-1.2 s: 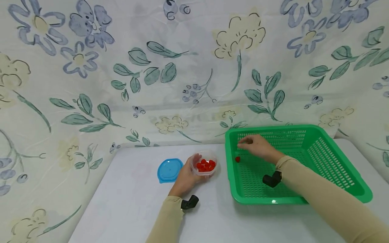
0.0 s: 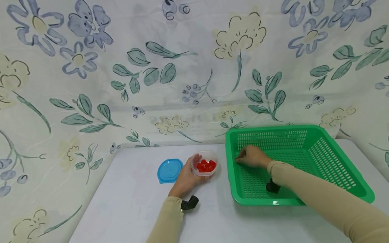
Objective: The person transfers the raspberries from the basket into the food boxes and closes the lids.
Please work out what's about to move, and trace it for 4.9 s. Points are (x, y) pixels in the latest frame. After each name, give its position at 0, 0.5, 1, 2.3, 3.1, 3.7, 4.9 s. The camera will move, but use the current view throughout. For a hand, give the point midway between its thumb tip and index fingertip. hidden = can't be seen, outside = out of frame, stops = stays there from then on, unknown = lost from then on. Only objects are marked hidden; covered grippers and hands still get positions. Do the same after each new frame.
red raspberry: (237, 160) (238, 155) (238, 150) (226, 159) (200, 166) (199, 166) hidden
right hand: (227, 159) (227, 152) (227, 149) (215, 161) (190, 167) (191, 165) (196, 163)

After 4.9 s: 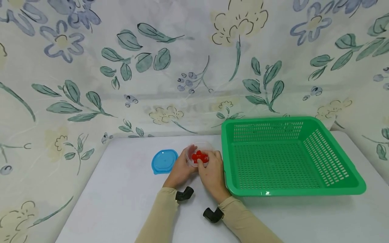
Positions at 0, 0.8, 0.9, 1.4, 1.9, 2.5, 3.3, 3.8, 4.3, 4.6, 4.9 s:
blue plastic lid: (165, 161) (165, 161) (165, 161) (165, 161) (165, 161) (165, 162) (162, 161) (160, 155) (166, 147) (172, 144) (181, 143)
left hand: (188, 155) (179, 153) (173, 149) (139, 141) (138, 152) (145, 157) (141, 152) (136, 148) (142, 144) (148, 140) (157, 142)
right hand: (191, 155) (184, 157) (180, 159) (161, 172) (160, 167) (160, 166) (155, 164) (156, 159) (167, 148) (173, 147) (183, 144)

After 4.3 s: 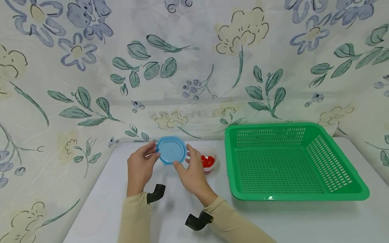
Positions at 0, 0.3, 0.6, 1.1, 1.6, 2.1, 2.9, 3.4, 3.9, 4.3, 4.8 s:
blue plastic lid: (171, 150) (177, 148) (186, 147) (196, 150) (202, 152) (205, 155) stops
left hand: (147, 147) (154, 144) (162, 145) (175, 150) (185, 157) (188, 162) (189, 162) (188, 154) stops
right hand: (172, 152) (178, 151) (187, 148) (196, 147) (199, 152) (200, 155) (202, 154) stops

